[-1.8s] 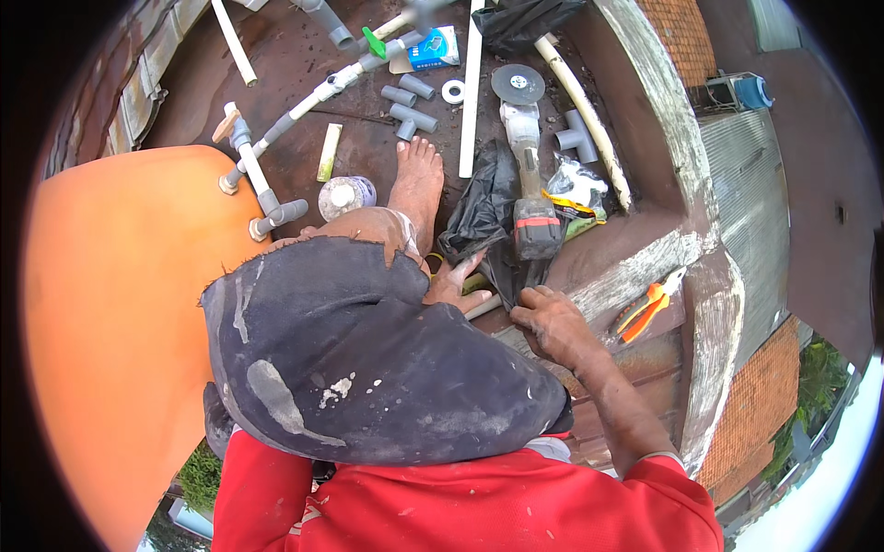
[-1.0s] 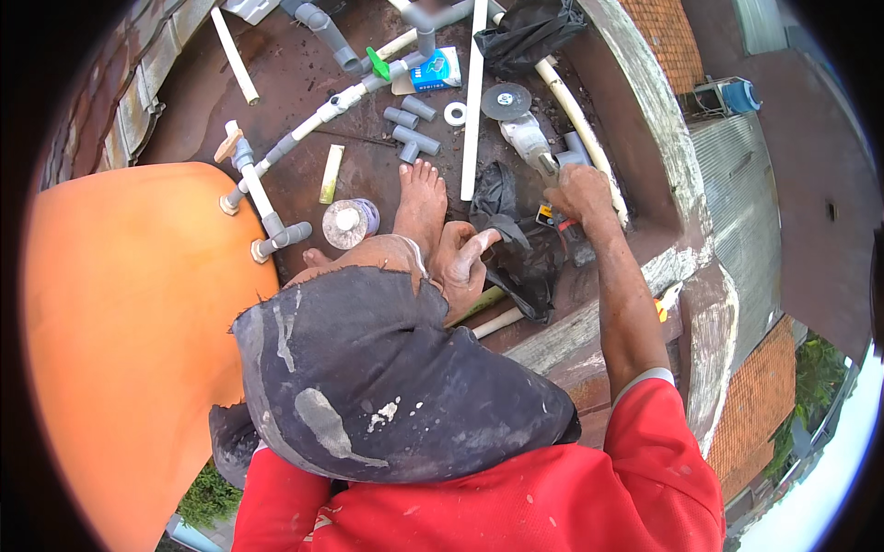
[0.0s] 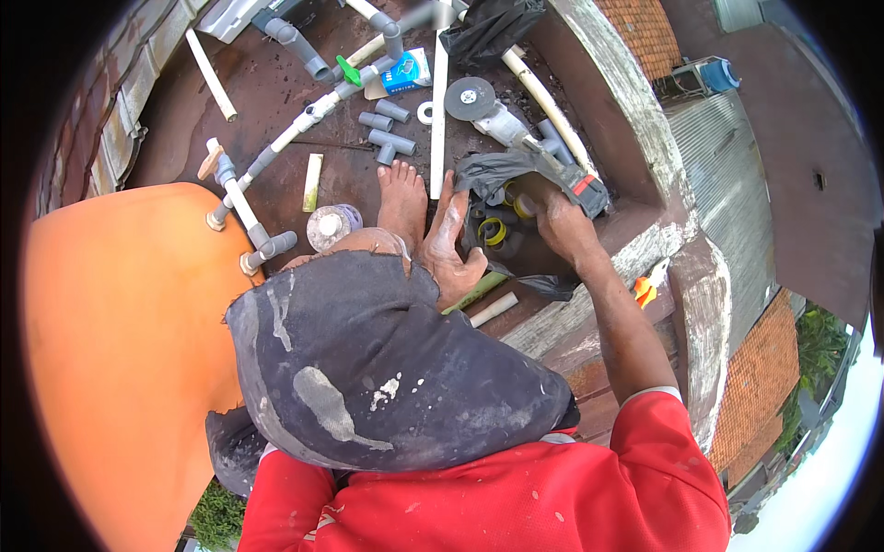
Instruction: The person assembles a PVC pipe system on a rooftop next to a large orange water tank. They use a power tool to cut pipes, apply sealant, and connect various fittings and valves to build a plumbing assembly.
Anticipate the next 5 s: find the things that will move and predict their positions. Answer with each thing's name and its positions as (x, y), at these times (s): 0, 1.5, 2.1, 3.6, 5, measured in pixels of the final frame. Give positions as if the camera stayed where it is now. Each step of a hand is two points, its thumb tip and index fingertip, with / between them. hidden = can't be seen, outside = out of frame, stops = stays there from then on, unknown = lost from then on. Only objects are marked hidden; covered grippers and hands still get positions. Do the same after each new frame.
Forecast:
black plastic bag of fittings: (522, 228) (524, 227) (528, 224) (521, 229) (426, 173)
left hand: (470, 254)/(463, 189) (480, 253)/(472, 195) (486, 255)/(481, 195) (477, 242)/(465, 200) (350, 138)/(358, 135)
right hand: (532, 211)/(535, 199) (525, 248)/(525, 228) (542, 231)/(530, 217) (529, 230)/(524, 211) (380, 121)/(368, 118)

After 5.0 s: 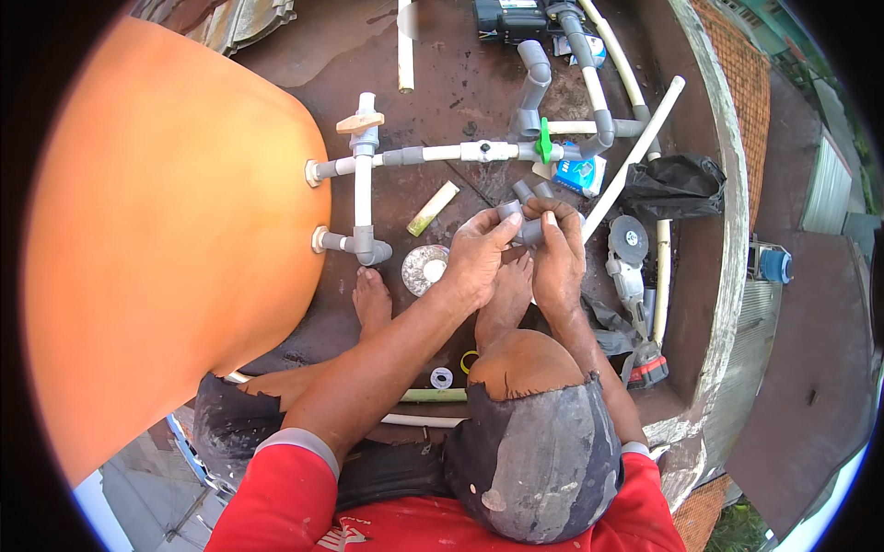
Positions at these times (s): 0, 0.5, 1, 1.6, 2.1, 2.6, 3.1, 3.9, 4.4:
gray PVC elbow fitting: (522, 226) (523, 198) (527, 174) (525, 165) (501, 210) (477, 257) (521, 285) hidden outside
long white PVC pipe: (631, 163) (631, 163) (631, 163) (631, 163) (631, 163) (627, 183) (772, 138) (658, 32) hidden
left hand: (513, 215)/(515, 211) (514, 198)/(510, 196) (517, 176)/(516, 176) (516, 182)/(514, 179) (486, 195)/(489, 199) (498, 244)/(490, 239) (558, 248)/(561, 244) unknown
right hand: (549, 220)/(539, 206) (535, 185)/(532, 184) (533, 160)/(528, 160) (529, 150)/(527, 155) (531, 210)/(540, 200) (571, 252)/(581, 259) (692, 137)/(661, 160) (572, 208)/(587, 202) (865, 314)/(871, 224)

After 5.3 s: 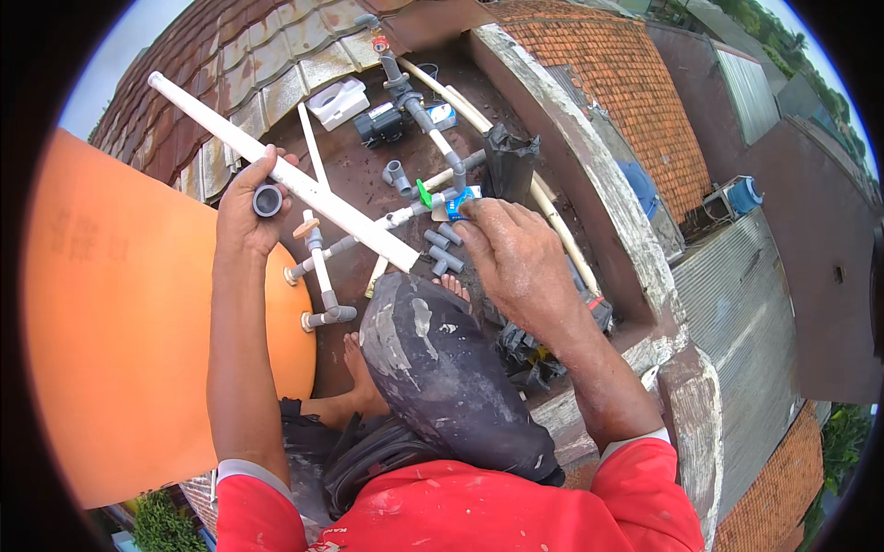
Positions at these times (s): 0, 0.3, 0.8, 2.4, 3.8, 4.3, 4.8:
gray PVC elbow fitting: (268, 200) (230, 177) (275, 202) (165, 197) (256, 397) (313, 333) (361, 300)
long white PVC pipe: (283, 171) (247, 134) (267, 176) (215, 20) (343, 255) (393, 213) (385, 202)
left hand: (270, 145)/(281, 149) (241, 118)/(254, 122) (281, 159)/(284, 167) (123, 174)/(143, 173) (240, 374)/(250, 381) (310, 311)/(312, 319) (364, 285)/(363, 288)
right hand: (464, 238)/(476, 216) (343, 245)/(362, 235) (497, 267)/(508, 270) unknown

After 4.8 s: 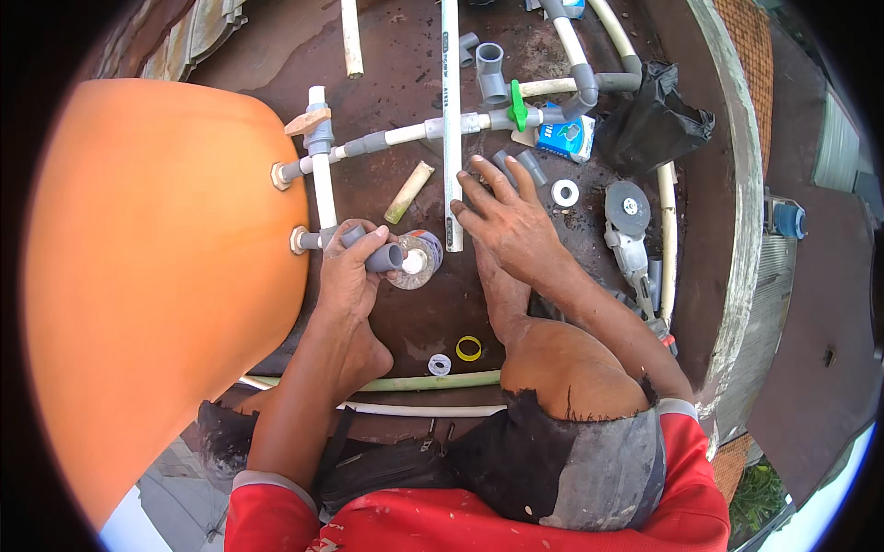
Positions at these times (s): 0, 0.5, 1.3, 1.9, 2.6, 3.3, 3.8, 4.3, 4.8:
gray PVC elbow fitting: (372, 250) (397, 293) (385, 293) (382, 273) (374, 286) hidden hidden (402, 287) (403, 272)
PVC glue can: (417, 258) (417, 258) (417, 258) (417, 258) (417, 258) (416, 254) (417, 249) (397, 259) (397, 259)
white glue cap with brush: (413, 261) (423, 254) (442, 240) (389, 260) (409, 246) hidden hidden (462, 225) (418, 251)
left hand: (381, 227)/(377, 228) (410, 282)/(396, 268) (371, 277)/(356, 284) (361, 266)/(369, 261) (387, 286)/(352, 246) (445, 279)/(416, 230) (452, 272)/(422, 223) (404, 264)/(393, 265) (393, 242)/(403, 255)
right hand: (480, 229)/(465, 208) (421, 271)/(416, 254) (456, 247)/(447, 221) (422, 264)/(386, 239) (442, 250)/(405, 227) (473, 267)/(459, 258) (472, 258)/(459, 243) (475, 232)/(472, 209) (443, 262)/(422, 228)

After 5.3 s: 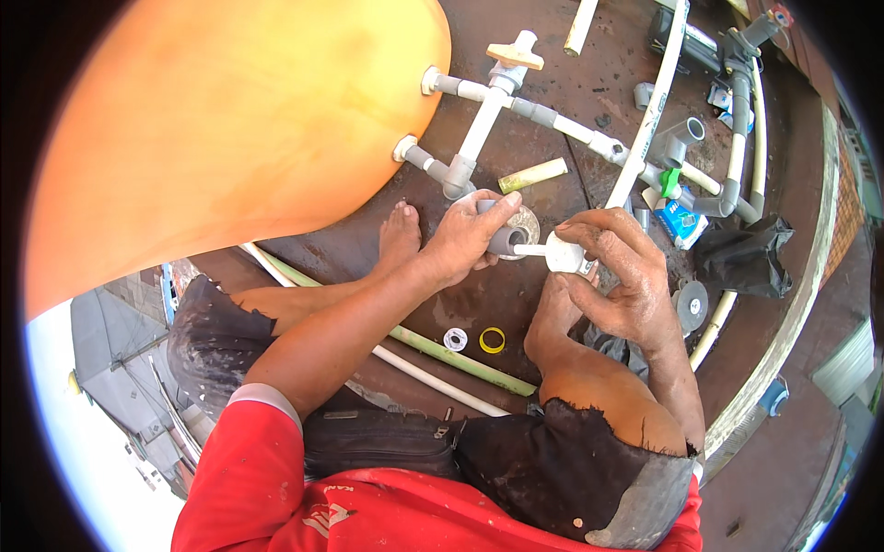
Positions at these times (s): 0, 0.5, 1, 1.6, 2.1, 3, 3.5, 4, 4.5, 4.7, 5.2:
gray PVC elbow fitting: (499, 232) (496, 205) (476, 254) (490, 245) (502, 238) (592, 188) (584, 213) (574, 198) (567, 185) (557, 180) (552, 134)
long white PVC pipe: (645, 134) (645, 134) (645, 134) (645, 134) (645, 134) (644, 159) (645, 167) (641, 158) (628, 145) (617, 135) (604, 93)
PVC glue can: (519, 228) (519, 228) (511, 229) (541, 235) (529, 228) stops
white glue cap with brush: (557, 251) (568, 233) (540, 240) (554, 236) (565, 234) (624, 296) (623, 290) (622, 293) (615, 280) (620, 281) (593, 265)
left hand: (517, 194)/(511, 213) (522, 176)/(511, 176) (494, 257)/(490, 203) (537, 270)/(546, 210) (511, 259)/(511, 200) (619, 219)/(597, 194) (608, 213)/(597, 202) (606, 183)/(604, 189) (603, 174)/(600, 176) (594, 169)/(591, 171) (592, 123)/(596, 131)
right hand: (571, 282)/(566, 234) (577, 244)/(577, 221) (544, 252)/(546, 223) (570, 267)/(569, 253) (567, 246)/(579, 221) (629, 304)/(634, 292) (621, 303)/(633, 292) (628, 297)/(630, 287) (620, 291)/(628, 278) (621, 297)/(639, 266) (527, 259)/(515, 237)

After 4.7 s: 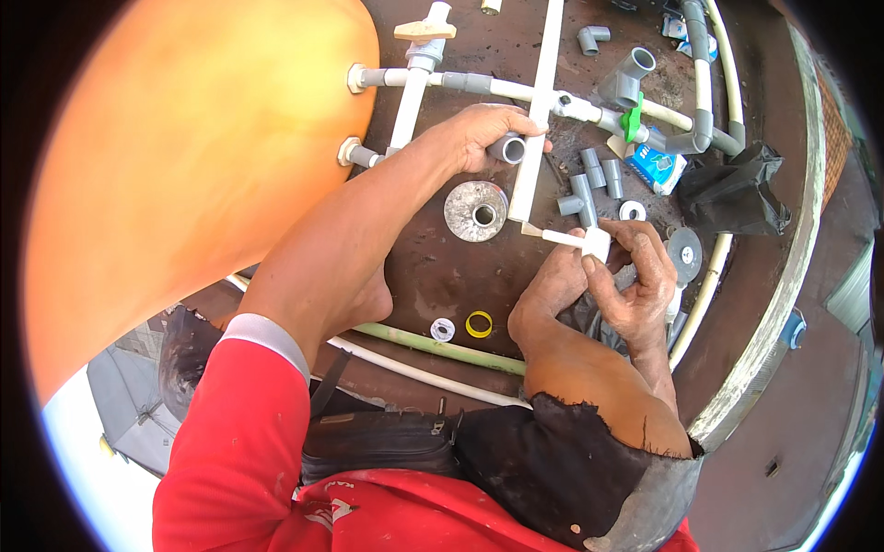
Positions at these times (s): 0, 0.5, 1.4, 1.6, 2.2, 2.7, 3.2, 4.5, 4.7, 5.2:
gray PVC elbow fitting: (508, 148) (490, 101) (487, 122) (488, 125) (499, 126) (497, 121) (497, 117) (478, 145) (473, 205) (488, 229)
long white PVC pipe: (544, 83) (530, 45) (527, 59) (527, 60) (534, 65) (531, 62) (530, 64) (537, 63) (548, 58) (552, 63)
white glue cap with brush: (587, 243) (555, 229) (511, 213) (562, 211) (569, 198) (593, 202) (586, 201) (486, 205) stops
left hand: (544, 127)/(545, 131) (528, 80)/(537, 87) (520, 101)/(531, 105) (520, 105)/(530, 108) (530, 106)/(540, 109) (532, 101)/(538, 104) (532, 96)/(534, 101) (472, 110)/(467, 119) (463, 176)/(463, 183) (486, 219)/(486, 216)
right hand: (591, 260)/(605, 223) (493, 236)/(476, 215) (519, 229)/(520, 198) (570, 226)/(582, 205) (578, 212)/(588, 191) (605, 211)/(608, 198) (592, 212)/(601, 197) (540, 124)/(532, 98) (532, 84)/(517, 103) (527, 89)/(516, 107)

